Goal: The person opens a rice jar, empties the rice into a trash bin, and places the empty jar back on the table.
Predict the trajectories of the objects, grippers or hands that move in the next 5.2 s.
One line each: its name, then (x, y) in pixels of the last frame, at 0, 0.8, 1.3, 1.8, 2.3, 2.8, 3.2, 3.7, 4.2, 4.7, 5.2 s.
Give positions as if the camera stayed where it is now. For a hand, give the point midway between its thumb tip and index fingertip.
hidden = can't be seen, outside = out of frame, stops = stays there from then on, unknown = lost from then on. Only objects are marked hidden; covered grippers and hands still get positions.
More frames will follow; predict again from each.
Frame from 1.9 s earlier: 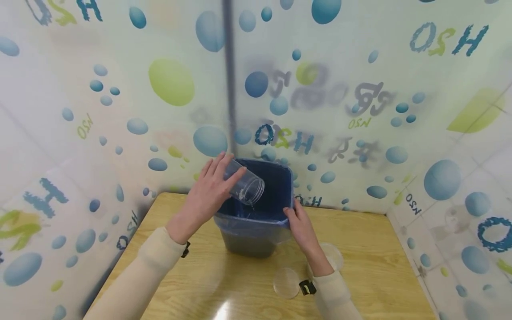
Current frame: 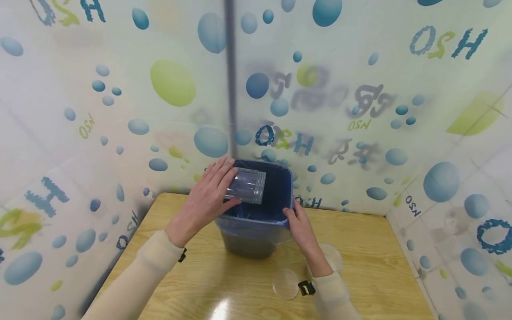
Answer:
clear plastic rice jar: (242, 185) (240, 185) (229, 187) (205, 189) (182, 198) (182, 219) (182, 228) (183, 238) (182, 243) stops
left hand: (234, 187) (231, 187) (223, 189) (204, 192) (181, 202) (180, 221) (179, 233) (179, 239) (178, 244) (174, 246) (165, 239)

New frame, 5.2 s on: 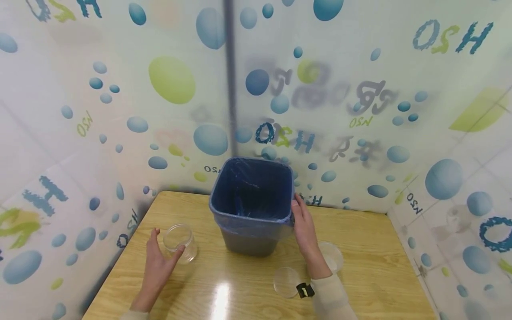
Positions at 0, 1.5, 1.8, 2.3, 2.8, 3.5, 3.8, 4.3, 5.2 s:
clear plastic rice jar: (327, 260) (327, 260) (327, 260) (324, 262) (322, 261) (307, 254) (301, 252) (295, 250) (286, 255)
clear round jar lid: (330, 255) (330, 255) (330, 255) (328, 256) (329, 255) (324, 246) (318, 243) (312, 242) (301, 250)
left hand: (165, 238) (216, 243) (222, 250) (229, 255) (233, 251) (270, 257) (279, 254) stops
right hand: (292, 196) (331, 229) (320, 240) (315, 249) (317, 247) (309, 238) (303, 235) (297, 233) (286, 240)

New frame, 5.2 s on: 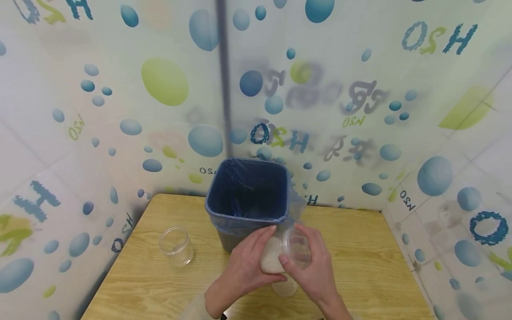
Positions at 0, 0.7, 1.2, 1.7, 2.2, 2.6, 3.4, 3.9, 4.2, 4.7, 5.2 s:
clear plastic rice jar: (282, 252) (278, 252) (276, 255) (276, 258) (275, 254) stops
clear round jar lid: (297, 248) (293, 247) (293, 251) (290, 252) (291, 248) (292, 249) (288, 254) (291, 247) (291, 246) (289, 250) (287, 250)
right hand: (283, 240) (279, 232) (278, 240) (276, 247) (283, 240) (279, 242) (277, 258) (281, 238) (279, 237) (277, 246) (277, 254)

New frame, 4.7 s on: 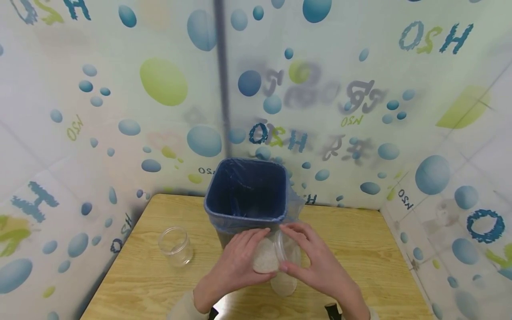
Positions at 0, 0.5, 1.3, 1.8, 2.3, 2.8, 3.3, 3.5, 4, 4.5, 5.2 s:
clear round jar lid: (288, 249) (286, 249) (287, 248) (286, 249) (289, 249) (287, 250) (291, 244) (303, 234) (311, 240) (313, 253) (314, 273)
right hand: (276, 245) (276, 253) (274, 241) (276, 246) (275, 237) (275, 244) (283, 242) (295, 231) (305, 235) (305, 250) (303, 268)

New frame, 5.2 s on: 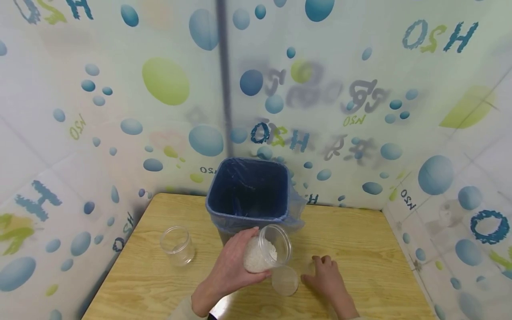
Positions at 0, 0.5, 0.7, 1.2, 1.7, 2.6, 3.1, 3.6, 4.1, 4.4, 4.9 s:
clear plastic rice jar: (266, 250) (265, 249) (265, 249) (266, 248) (265, 248) (258, 244) (250, 225) (235, 204) (233, 193) (235, 188) (230, 185)
left hand: (260, 252) (260, 251) (260, 251) (259, 250) (258, 249) (253, 246) (243, 226) (230, 205) (228, 195) (228, 190) (224, 185)
right hand: (305, 268) (304, 269) (306, 266) (311, 227) (293, 206) (281, 201) stops

